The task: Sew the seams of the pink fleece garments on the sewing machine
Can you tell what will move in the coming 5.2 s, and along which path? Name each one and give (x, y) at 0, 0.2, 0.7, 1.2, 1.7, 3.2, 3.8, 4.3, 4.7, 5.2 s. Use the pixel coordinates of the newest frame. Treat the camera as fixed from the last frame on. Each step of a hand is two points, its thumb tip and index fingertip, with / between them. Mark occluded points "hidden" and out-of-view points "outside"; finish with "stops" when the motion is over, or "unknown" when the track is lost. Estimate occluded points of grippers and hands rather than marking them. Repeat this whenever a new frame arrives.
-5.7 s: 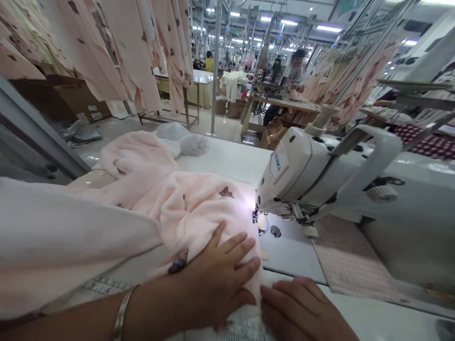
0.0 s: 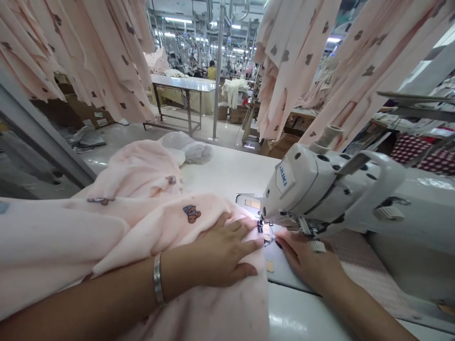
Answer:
pink fleece garment with bear print: (164, 227) (167, 236) (178, 235) (180, 221) (169, 214) (176, 209) (178, 210) (177, 209) (177, 209) (181, 211)
left hand: (257, 273)/(263, 245) (252, 274)/(249, 269) (251, 267)/(260, 268) (257, 238)/(255, 239) (243, 223)/(253, 225) (229, 267)/(253, 265) (252, 263)/(252, 269) (259, 264)/(255, 263) (261, 266)/(259, 257) (256, 263)/(256, 250)
right hand: (283, 243)/(277, 240) (269, 306)/(259, 291) (265, 321)/(252, 314) (267, 282)/(253, 271) (255, 300)/(246, 276) (269, 279)/(257, 270) (271, 273)/(269, 267) (274, 277)/(267, 277) (281, 269)/(275, 275) (282, 284)/(277, 282)

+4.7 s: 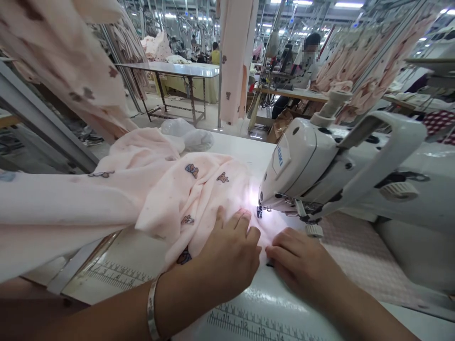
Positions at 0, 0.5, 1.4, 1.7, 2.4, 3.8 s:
pink fleece garment with bear print: (174, 194) (177, 196) (178, 192) (179, 185) (181, 187) hidden
left hand: (257, 249)/(256, 241) (252, 247)/(254, 234) (250, 234)/(256, 212) (251, 222)/(255, 204) (254, 227)/(254, 217) unknown
right hand: (277, 253)/(271, 258) (278, 267)/(272, 265) (275, 244)/(271, 235) (273, 238)/(266, 230) (263, 243)/(258, 245) (298, 226)/(291, 227)

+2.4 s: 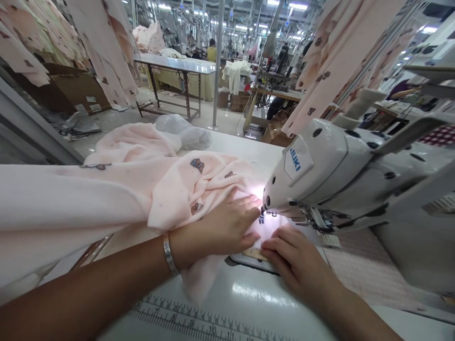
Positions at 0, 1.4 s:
right hand: (267, 250)/(262, 252) (301, 231)/(292, 231)

